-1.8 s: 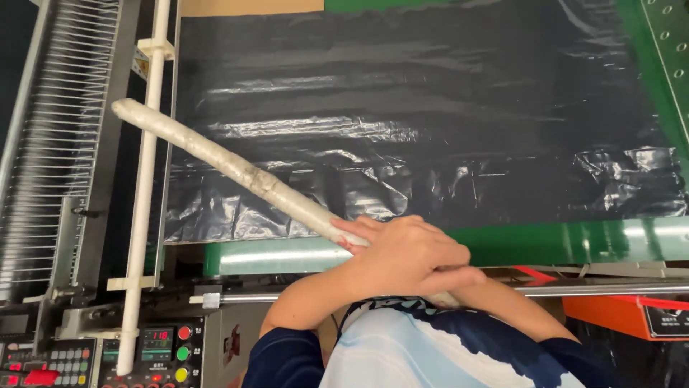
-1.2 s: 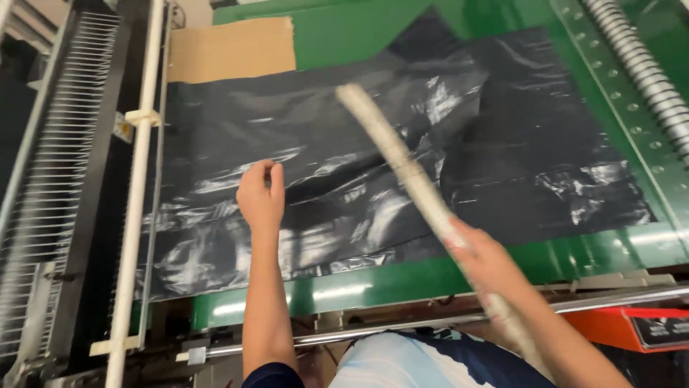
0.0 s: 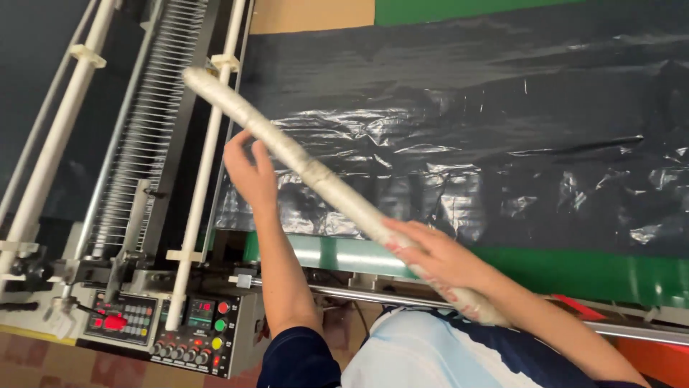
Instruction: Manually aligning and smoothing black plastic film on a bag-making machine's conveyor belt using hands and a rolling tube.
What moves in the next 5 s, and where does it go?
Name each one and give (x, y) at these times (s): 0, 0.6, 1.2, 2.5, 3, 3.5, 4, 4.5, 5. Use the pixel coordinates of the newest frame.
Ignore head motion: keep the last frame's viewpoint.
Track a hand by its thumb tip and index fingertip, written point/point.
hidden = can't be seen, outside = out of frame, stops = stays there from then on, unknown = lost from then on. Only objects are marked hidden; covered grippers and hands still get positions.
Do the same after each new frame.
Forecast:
long white plastic-wrapped tube: (339, 195) (578, 212) (583, 208) (686, 233) (537, 175) (337, 209) (625, 225) outside (398, 184)
black plastic film sheets: (463, 135) (474, 132) (478, 133) (473, 145) (477, 137) (471, 141) (490, 144) (492, 149) (492, 150)
left hand: (261, 142)/(254, 133) (356, 133)/(340, 120) (392, 140)/(375, 124) (392, 151)/(375, 132) (366, 143)/(349, 124) (275, 164)/(256, 141) (353, 144)/(337, 129) (377, 153)/(361, 135) (278, 142)/(262, 124)
right hand: (405, 252)/(386, 222) (580, 227)/(586, 209) (589, 237)/(593, 209) (688, 243)/outside (545, 226)/(553, 193) (396, 264)/(377, 236) (618, 234)/(629, 211) outside (443, 245)/(431, 212)

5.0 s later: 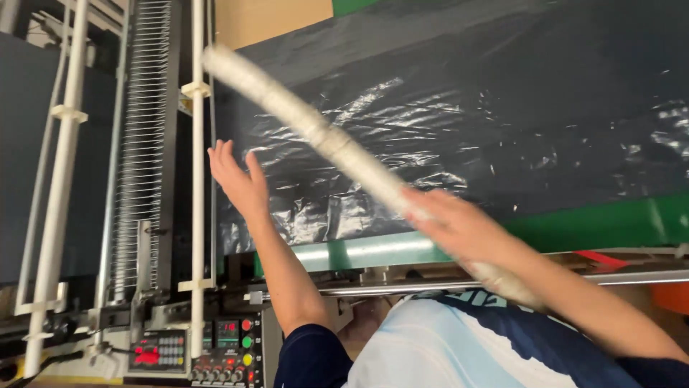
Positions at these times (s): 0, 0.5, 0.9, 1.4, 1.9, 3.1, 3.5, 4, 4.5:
long white plastic-wrapped tube: (368, 172) (452, 167) outside (688, 148) (334, 209) (474, 149) (320, 229) (566, 176) (677, 155)
black plastic film sheets: (452, 119) (418, 123) (467, 121) (464, 119) (453, 115) (453, 115) (453, 115) (447, 121) (468, 121)
left hand: (252, 155)/(232, 142) (296, 147)/(280, 137) (388, 143)/(366, 122) (392, 139)/(371, 121) (178, 169)/(184, 148) (302, 147)/(286, 133) (232, 188)/(218, 179) (341, 141)/(322, 129) (386, 138)/(365, 121)
right hand: (424, 223)/(406, 194) (478, 210)/(468, 182) outside (670, 159)/(686, 131) (417, 258)/(390, 232) (499, 187)/(496, 156) (391, 263)/(365, 238) (573, 195)/(580, 168) (681, 170)/outside

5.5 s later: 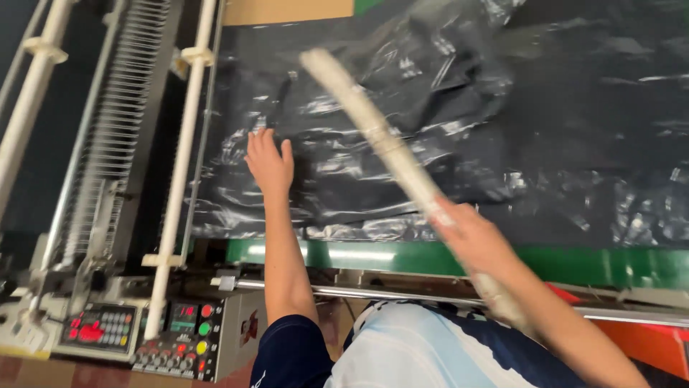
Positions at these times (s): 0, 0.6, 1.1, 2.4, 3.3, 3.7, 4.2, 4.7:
long white plastic-wrapped tube: (411, 178) (636, 202) (488, 163) (483, 203) (330, 199) (419, 184) (443, 176) (357, 190)
black plastic film sheets: (388, 129) (451, 139) (442, 133) (465, 142) (441, 148) stops
left hand: (286, 144)/(272, 133) (368, 142)/(347, 123) (302, 138)/(294, 124) (378, 145)/(358, 125) (246, 154)/(236, 143) (315, 167)/(310, 157) (342, 178)/(344, 173) (289, 167)/(280, 151)
right hand: (446, 230)/(439, 204) (638, 204)/(649, 183) (502, 205)/(505, 173) (513, 235)/(508, 212) (403, 250)/(382, 223) (441, 233)/(435, 203) (453, 226)/(456, 197) (383, 233)/(377, 205)

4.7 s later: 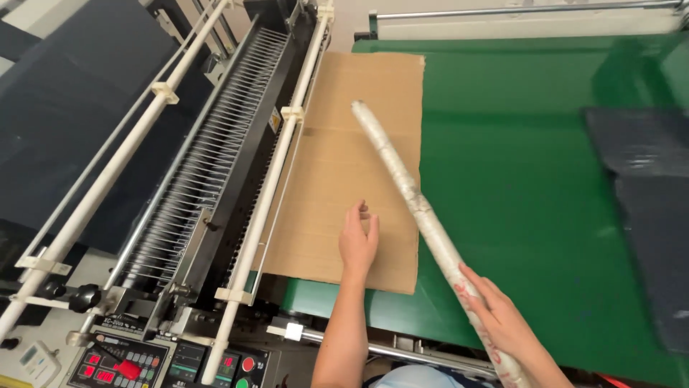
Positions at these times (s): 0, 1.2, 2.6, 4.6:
long white plastic-wrapped tube: (441, 248) outside (417, 257) outside
black plastic film sheets: (651, 216) (508, 228) (523, 211) (519, 219)
left hand: (373, 218)/(363, 202) (463, 235)/(448, 210) (348, 188)/(341, 183) (524, 298)/(525, 279)
right hand: (471, 295)/(461, 265) outside (475, 314)/(453, 283) outside

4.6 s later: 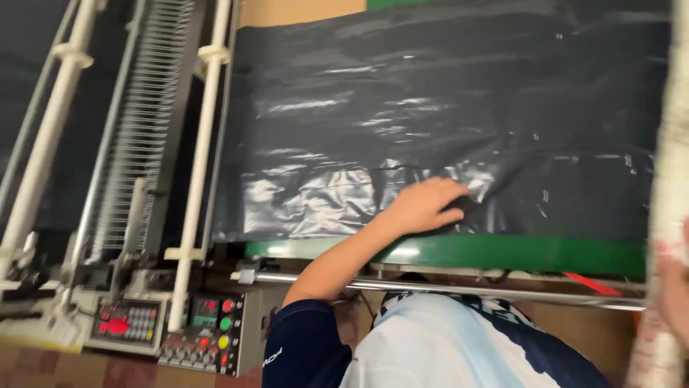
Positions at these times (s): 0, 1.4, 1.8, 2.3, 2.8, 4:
long white plastic-wrapped tube: (674, 183) (623, 218) (473, 157) (518, 189) outside (470, 165)
black plastic film sheets: (447, 129) (479, 135) (474, 129) (426, 129) (487, 132) (454, 126)
left hand: (459, 211)/(464, 191) (414, 157)/(395, 124) (312, 109)/(291, 83) (326, 127)/(311, 114) (401, 156)/(380, 131) (323, 133)/(301, 121)
right hand: (642, 246)/(661, 215) (615, 228)/(628, 210) (499, 221)/(503, 195) (534, 220)/(535, 209) outside (497, 204)/(492, 180)

